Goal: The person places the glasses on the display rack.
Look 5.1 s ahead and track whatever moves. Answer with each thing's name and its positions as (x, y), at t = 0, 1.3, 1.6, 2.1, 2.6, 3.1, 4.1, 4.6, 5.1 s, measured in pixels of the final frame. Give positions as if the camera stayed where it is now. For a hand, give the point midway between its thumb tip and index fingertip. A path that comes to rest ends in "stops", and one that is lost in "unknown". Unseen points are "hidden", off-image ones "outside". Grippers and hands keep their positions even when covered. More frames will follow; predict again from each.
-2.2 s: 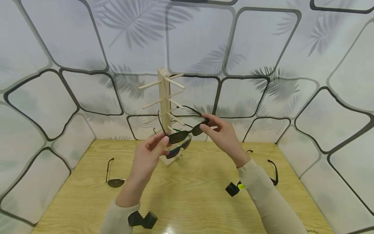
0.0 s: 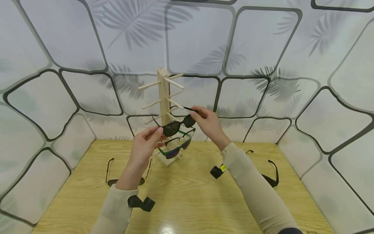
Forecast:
left hand: (163, 128) (162, 130) (162, 131) (158, 143) (132, 161) (101, 177) (103, 180) (106, 182) (106, 180)
right hand: (191, 110) (193, 112) (195, 112) (200, 127) (189, 155) (169, 170) (147, 177) (143, 178) (143, 178)

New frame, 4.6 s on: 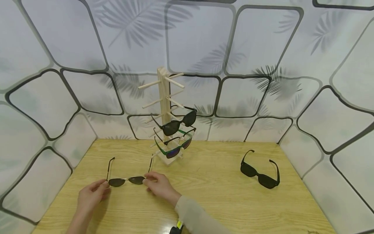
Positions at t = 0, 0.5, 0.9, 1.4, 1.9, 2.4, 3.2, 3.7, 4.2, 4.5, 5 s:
metal-frame aviator sunglasses: (127, 180) (127, 181) (127, 188) (129, 192) (129, 193) (128, 190) (133, 174) (141, 163) (155, 151) (163, 142) (173, 133)
left hand: (107, 181) (107, 179) (108, 186) (112, 190) (111, 191) (106, 185) (103, 176) (108, 164) (122, 151) (130, 141) (141, 132)
right hand: (144, 178) (144, 177) (145, 178) (148, 176) (149, 177) (148, 171) (157, 153) (166, 143) (181, 130) (188, 123) (197, 117)

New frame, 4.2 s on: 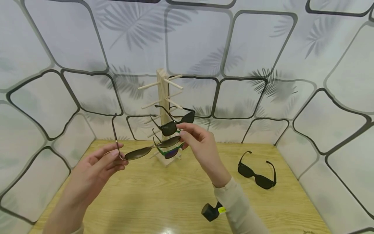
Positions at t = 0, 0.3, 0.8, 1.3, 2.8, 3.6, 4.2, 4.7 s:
metal-frame aviator sunglasses: (154, 147) (160, 139) (171, 131) (177, 125) (180, 108) stops
left hand: (121, 150) (129, 140) (140, 131) (147, 127) (155, 114) stops
right hand: (179, 130) (186, 123) (195, 117) (198, 111) (196, 96) (195, 96) stops

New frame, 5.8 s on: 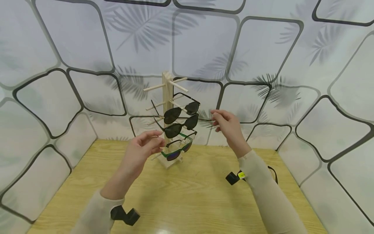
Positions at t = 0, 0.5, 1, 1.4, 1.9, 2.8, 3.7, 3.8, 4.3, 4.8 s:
black thick-frame sunglasses: (275, 174) (275, 174) (275, 174) (275, 174) (275, 174) (256, 181) (256, 185) (256, 185) (256, 185) (255, 180)
left hand: (162, 136) (191, 162) (214, 171) (227, 171) (235, 166) (245, 169) (242, 171) (242, 171) (242, 172) (240, 169)
right hand: (212, 112) (239, 138) (259, 156) (270, 168) (275, 181) (275, 186) (272, 185) (272, 184) (271, 184) (270, 177)

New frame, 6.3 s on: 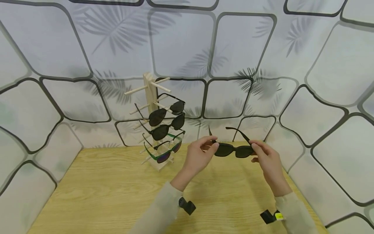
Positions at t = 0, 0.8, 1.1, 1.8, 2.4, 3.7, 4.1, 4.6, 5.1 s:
black thick-frame sunglasses: (235, 150) (228, 134) (226, 128) (215, 112) (199, 101) (176, 93) (172, 91) (170, 91) (167, 90)
left hand: (218, 141) (210, 128) (207, 122) (195, 106) (176, 97) (151, 91) (148, 89) (144, 87) (142, 86)
right hand: (249, 142) (242, 124) (241, 117) (232, 101) (215, 88) (189, 76) (186, 74) (183, 75) (181, 75)

